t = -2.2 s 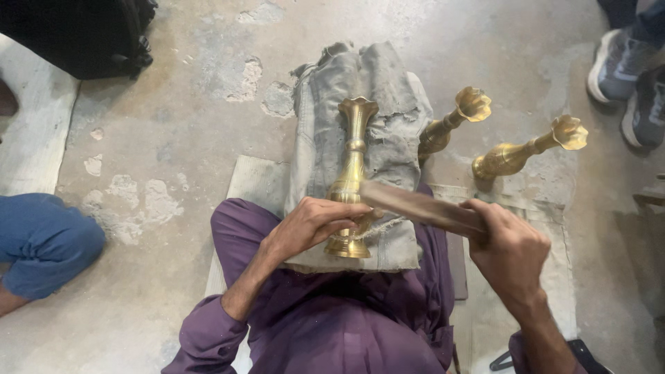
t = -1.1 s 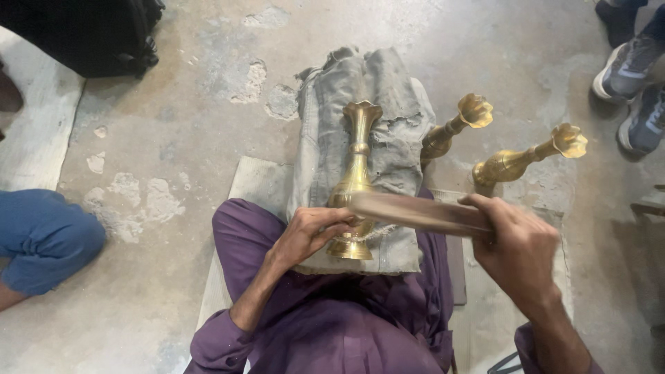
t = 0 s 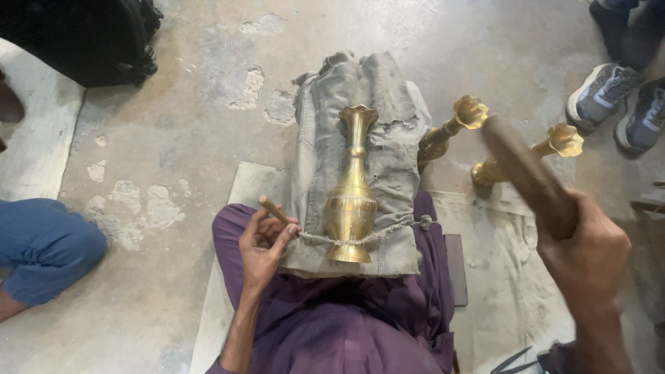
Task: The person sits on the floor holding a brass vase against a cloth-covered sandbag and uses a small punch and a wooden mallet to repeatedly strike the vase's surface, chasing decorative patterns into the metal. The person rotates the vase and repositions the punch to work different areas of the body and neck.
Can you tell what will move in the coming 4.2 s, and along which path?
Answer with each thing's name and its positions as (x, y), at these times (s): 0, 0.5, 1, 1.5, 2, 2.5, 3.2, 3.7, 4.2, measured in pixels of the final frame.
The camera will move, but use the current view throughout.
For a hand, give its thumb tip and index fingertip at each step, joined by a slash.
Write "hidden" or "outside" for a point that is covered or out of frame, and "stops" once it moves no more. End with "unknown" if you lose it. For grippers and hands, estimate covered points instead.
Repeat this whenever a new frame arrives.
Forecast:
long wooden mallet stick: (535, 185) (395, 234) (366, 245) (387, 230) (467, 226) (467, 223) (433, 192) (415, 174) (396, 122)
small metal punch: (279, 215) (313, 252) (333, 265) (338, 271) (289, 206) (305, 197) (319, 193) (324, 190) (324, 193)
left hand: (291, 225)/(279, 204) (320, 260)/(319, 243) (323, 267)/(328, 246) (322, 275)/(329, 250) (300, 203)/(291, 188) (319, 206)/(288, 178) (334, 205)/(312, 173) (339, 204)/(320, 173) (340, 203)/(323, 171)
right hand: (543, 212)/(560, 194) (391, 263)/(395, 246) (373, 265)/(384, 248) (375, 270)/(379, 238) (392, 241)/(407, 235) (393, 240)/(408, 232) (405, 236)/(412, 221) (436, 201)/(425, 159) (421, 149)/(394, 98)

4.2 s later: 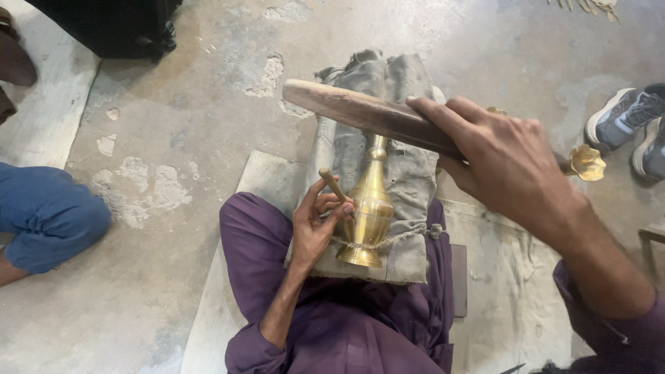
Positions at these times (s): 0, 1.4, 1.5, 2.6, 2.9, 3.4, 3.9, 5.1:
long wooden mallet stick: (421, 128) (412, 137) (420, 132) (392, 150) (380, 153) (384, 162) (391, 175) (452, 177)
small metal punch: (337, 191) (336, 192) (335, 191) (332, 203) (334, 203) (337, 205) (337, 209) (347, 206)
left hand: (352, 202)/(338, 169) (354, 200)/(334, 169) (354, 200)/(335, 171) (352, 205)/(326, 179) (354, 208)/(330, 183) (354, 212)/(333, 190) (354, 214)/(335, 198) (361, 217)/(346, 191)
right hand: (442, 157)/(422, 103) (418, 128)/(374, 116) (408, 135)/(369, 116) (389, 160)/(347, 122) (397, 158)/(357, 119) (396, 163)/(364, 129) (404, 179)/(366, 147) (451, 178)/(424, 150)

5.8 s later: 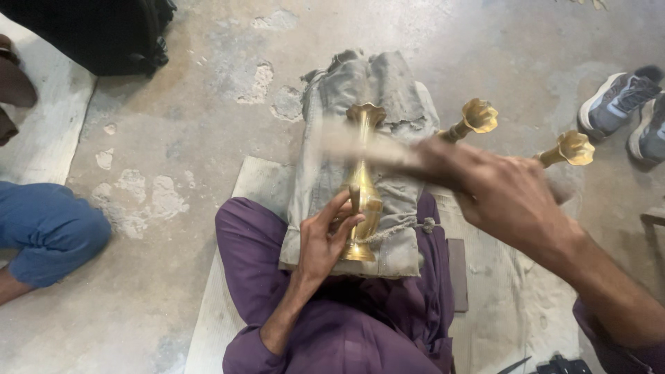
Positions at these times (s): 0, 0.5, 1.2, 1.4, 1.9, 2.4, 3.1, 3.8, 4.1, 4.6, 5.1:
long wooden mallet stick: (442, 168) (426, 169) (417, 178) (432, 179) (436, 191) (430, 192) (426, 190) (425, 212) (485, 220) (488, 241) (463, 235)
small metal punch: (354, 202) (348, 202) (351, 213) (351, 212) (349, 213) (351, 215) (356, 215) (372, 221) (318, 201) (360, 172) (396, 190)
left hand: (359, 217)/(351, 190) (358, 219)/(344, 190) (359, 224)/(345, 197) (359, 223)/(346, 198) (357, 226)/(345, 200) (357, 228)/(348, 208) (361, 230)/(352, 209) (367, 236)/(370, 219) (338, 208)/(336, 189) (365, 190)/(377, 152) (376, 207)/(402, 186)
right hand: (452, 178)/(425, 153) (446, 180)/(420, 152) (438, 190)/(422, 151) (452, 186)/(432, 152) (446, 197)/(417, 167) (447, 209)/(430, 173) (445, 208)/(440, 166) (453, 223)/(447, 191) (457, 237)/(472, 222) (397, 245)/(408, 244) (434, 265)/(445, 247)

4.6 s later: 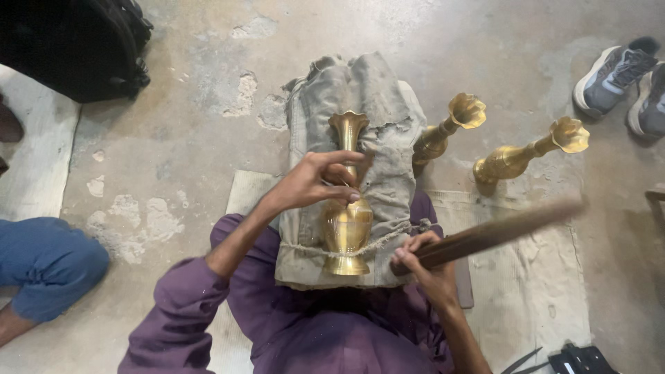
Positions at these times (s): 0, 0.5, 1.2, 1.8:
long wooden mallet stick: (486, 237) (462, 230) (471, 223) (474, 242)
small metal punch: (350, 179) (388, 193) (396, 207) (394, 206)
left hand: (357, 196)/(366, 156) (370, 212)/(394, 188) (369, 219)/(399, 201) (369, 216)/(396, 199)
right hand: (395, 248)/(406, 246) (435, 264)/(445, 244) (451, 250)/(473, 235) (466, 260)/(477, 235)

